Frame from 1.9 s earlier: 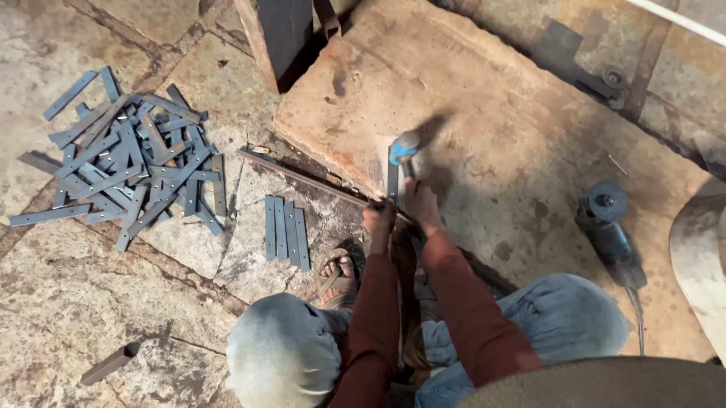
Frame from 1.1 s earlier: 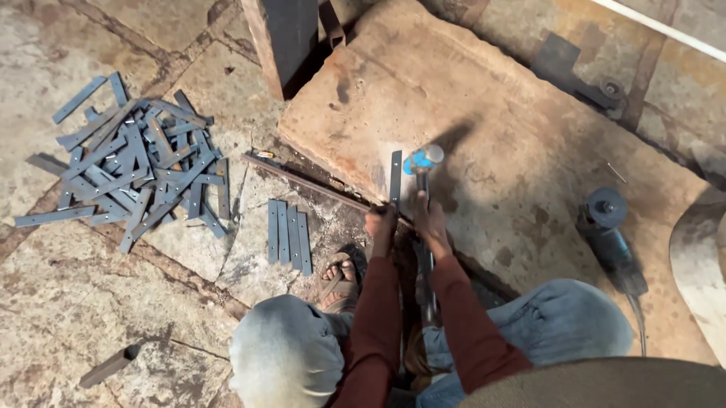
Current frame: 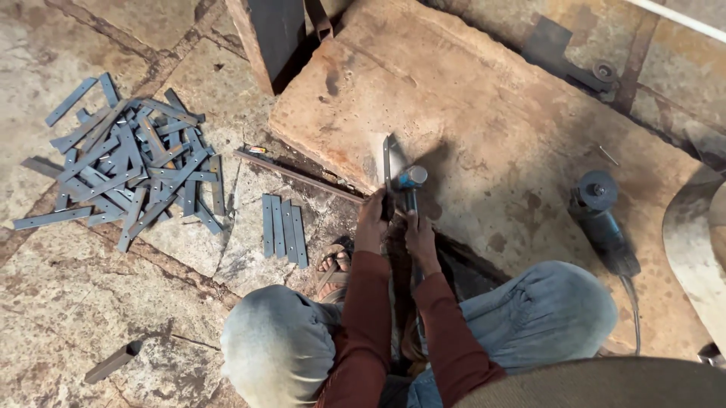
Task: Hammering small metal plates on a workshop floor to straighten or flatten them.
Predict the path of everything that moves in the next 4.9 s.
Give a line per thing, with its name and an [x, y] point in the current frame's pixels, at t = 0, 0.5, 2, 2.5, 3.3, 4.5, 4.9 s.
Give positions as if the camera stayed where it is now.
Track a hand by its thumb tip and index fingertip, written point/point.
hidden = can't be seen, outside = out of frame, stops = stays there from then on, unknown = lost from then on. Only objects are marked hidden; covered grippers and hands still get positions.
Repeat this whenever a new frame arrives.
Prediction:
blue-headed hammer: [411, 197] [408, 197] [408, 197] [406, 197] [407, 199] [397, 165] [409, 156]
left hand: [382, 187]/[387, 190] [381, 166]/[389, 167] [379, 183]/[387, 181] [379, 172]/[385, 176] [378, 165]/[382, 161] [388, 199]/[383, 205] [389, 200]/[384, 206]
right hand: [412, 211]/[410, 225] [409, 208]/[407, 219] [407, 208]/[404, 227] [405, 208]/[402, 220] [407, 210]/[402, 225] [399, 176]/[403, 190] [411, 166]/[409, 187]

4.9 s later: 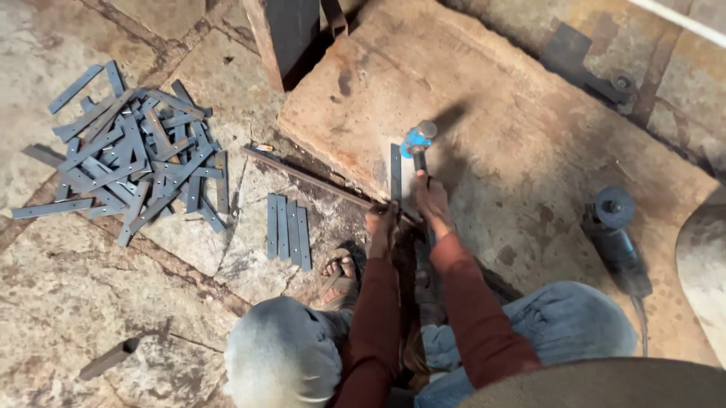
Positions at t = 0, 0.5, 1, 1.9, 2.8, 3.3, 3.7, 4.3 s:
blue-headed hammer: [420, 159] [411, 166] [418, 170] [426, 204] [418, 202] [414, 200] [406, 200] [401, 205]
flat metal strip with holes: [396, 176] [396, 174] [401, 172] [401, 170] [391, 155] [389, 162] [243, 139] [196, 156]
left hand: [396, 202]/[390, 207] [396, 200]/[392, 206] [400, 197]/[395, 202] [391, 196]/[394, 198] [391, 166]/[398, 166] [390, 185]/[390, 186] [314, 167]/[318, 168] [318, 225]/[307, 223]
right hand: [421, 170]/[418, 190] [412, 179]/[422, 181] [418, 185]/[419, 196] [428, 217]/[423, 234] [419, 215]/[410, 227] [414, 214]/[410, 230] [406, 215]/[403, 233] [402, 217]/[398, 232]

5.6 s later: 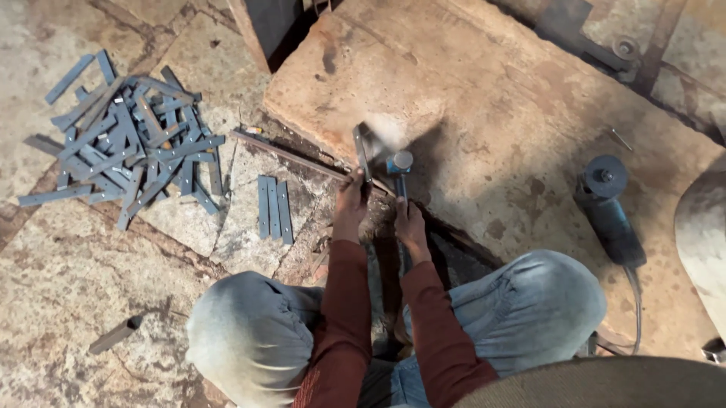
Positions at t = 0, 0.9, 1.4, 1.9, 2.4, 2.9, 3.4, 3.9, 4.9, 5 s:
blue-headed hammer: [400, 184] [406, 183] [409, 180] [409, 180] [408, 182] [407, 181] [409, 183] [409, 182] [415, 144] [414, 134]
flat metal strip with holes: [363, 156] [383, 145] [386, 137] [384, 139] [386, 152] [384, 151] [383, 138] [387, 157] [397, 155] [395, 149]
left hand: [358, 169]/[360, 170] [381, 155]/[385, 152] [384, 148]/[385, 141] [383, 147]/[385, 144] [384, 160]/[392, 157] [383, 159]/[389, 159] [383, 151]/[387, 150] [386, 183]/[384, 181] [399, 183]/[397, 190] [397, 181]/[398, 189]
right hand: [401, 197]/[398, 214] [406, 198]/[406, 208] [406, 201]/[413, 200] [405, 201]/[412, 204] [408, 195]/[407, 209] [407, 194]/[405, 211] [408, 199]/[410, 208] [408, 193]/[406, 210] [415, 158]/[421, 174] [415, 156]/[419, 168]

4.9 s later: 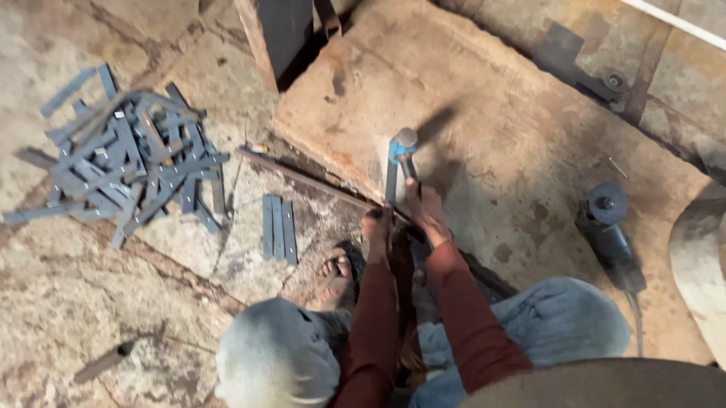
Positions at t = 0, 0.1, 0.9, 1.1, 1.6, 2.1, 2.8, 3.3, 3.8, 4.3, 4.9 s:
blue-headed hammer: [407, 165] [408, 156] [401, 163] [405, 166] [416, 157] [436, 204] [433, 204] [430, 203] stops
flat metal strip with holes: [391, 178] [390, 171] [386, 180] [389, 183] [390, 177] [395, 170] [388, 162] [386, 177] [386, 176] [387, 161] [389, 155]
left hand: [390, 203]/[388, 210] [389, 201]/[388, 209] [385, 196]/[385, 203] [375, 196]/[375, 204] [386, 195]/[385, 203] [390, 188]/[392, 190] [384, 169]/[390, 171] [394, 196]/[395, 199] [381, 191]/[381, 197] [385, 169]/[390, 171] [390, 174]/[392, 175]
right hand: [408, 180]/[412, 195] [409, 178]/[412, 189] [404, 176]/[408, 189] [409, 177]/[411, 193] [414, 171]/[417, 190] [441, 207]/[426, 223] [436, 208]/[423, 226] [431, 209]/[419, 227] stops

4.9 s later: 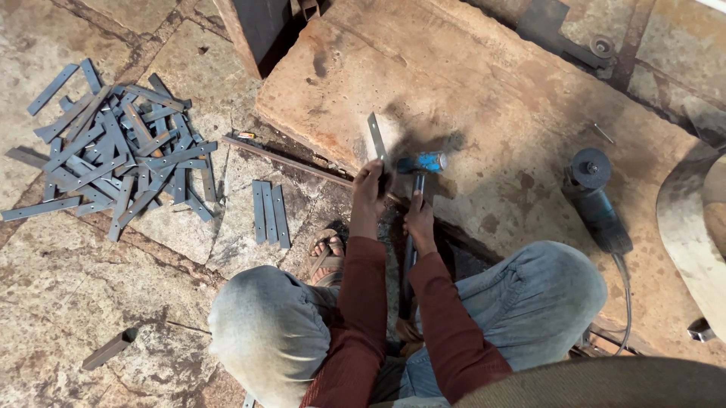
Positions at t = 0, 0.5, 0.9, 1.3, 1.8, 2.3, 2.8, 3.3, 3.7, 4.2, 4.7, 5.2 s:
blue-headed hammer: [419, 184] [405, 183] [409, 152] [412, 152] [420, 183] [412, 183] [409, 183] [410, 182] [408, 181] [403, 181] [396, 183] [395, 185]
flat metal strip with holes: [378, 141] [385, 166] [386, 167] [385, 170] [383, 158] [372, 142] [368, 139] [372, 140] [232, 116] [127, 130] stops
flat metal strip with holes: [280, 216] [280, 216] [280, 216] [280, 216] [280, 216] [280, 216] [280, 216] [280, 216] [280, 216] [280, 216] [280, 216] [262, 215]
left hand: [380, 160]/[382, 161] [380, 189]/[378, 192] [381, 192]/[381, 197] [381, 190]/[383, 194] [381, 174]/[387, 176] [369, 153]/[377, 154] [366, 149]/[372, 149] [369, 148]/[377, 153] [276, 138]/[275, 135] [324, 166]/[319, 165] [276, 238]/[260, 239] [269, 227]/[266, 224]
right hand: [417, 190]/[408, 210] [403, 195]/[402, 206] [406, 169]/[408, 180] [410, 167]/[412, 181] [417, 194]/[413, 209] [408, 195]/[411, 201] [406, 194]/[409, 201] [406, 192]/[409, 199] [402, 192]/[401, 202] [398, 190]/[396, 208] [390, 193]/[387, 208] [390, 196]/[389, 201]

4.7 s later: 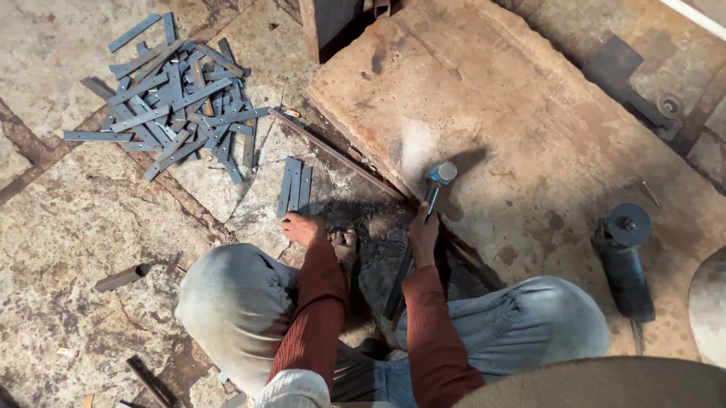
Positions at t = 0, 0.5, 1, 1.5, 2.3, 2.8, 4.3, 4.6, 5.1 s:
flat metal strip with holes: [305, 195] [301, 192] [400, 153] [396, 136] [394, 133] [394, 147] [399, 131] [398, 131] [396, 164]
left hand: [306, 219]/[292, 217] [302, 208]/[300, 205] [380, 170]/[374, 172] [393, 148]/[400, 153] [398, 145]/[403, 148] [398, 161]/[405, 164] [400, 145]/[404, 144] [404, 154]/[405, 150] [399, 192]/[399, 196]
right hand: [424, 201]/[418, 215] [424, 203]/[422, 209] [420, 198]/[421, 208] [418, 197]/[421, 208] [413, 215]/[422, 199] [418, 199]/[421, 208] [420, 204]/[423, 210] [409, 214]/[423, 200] [420, 200]/[417, 215]

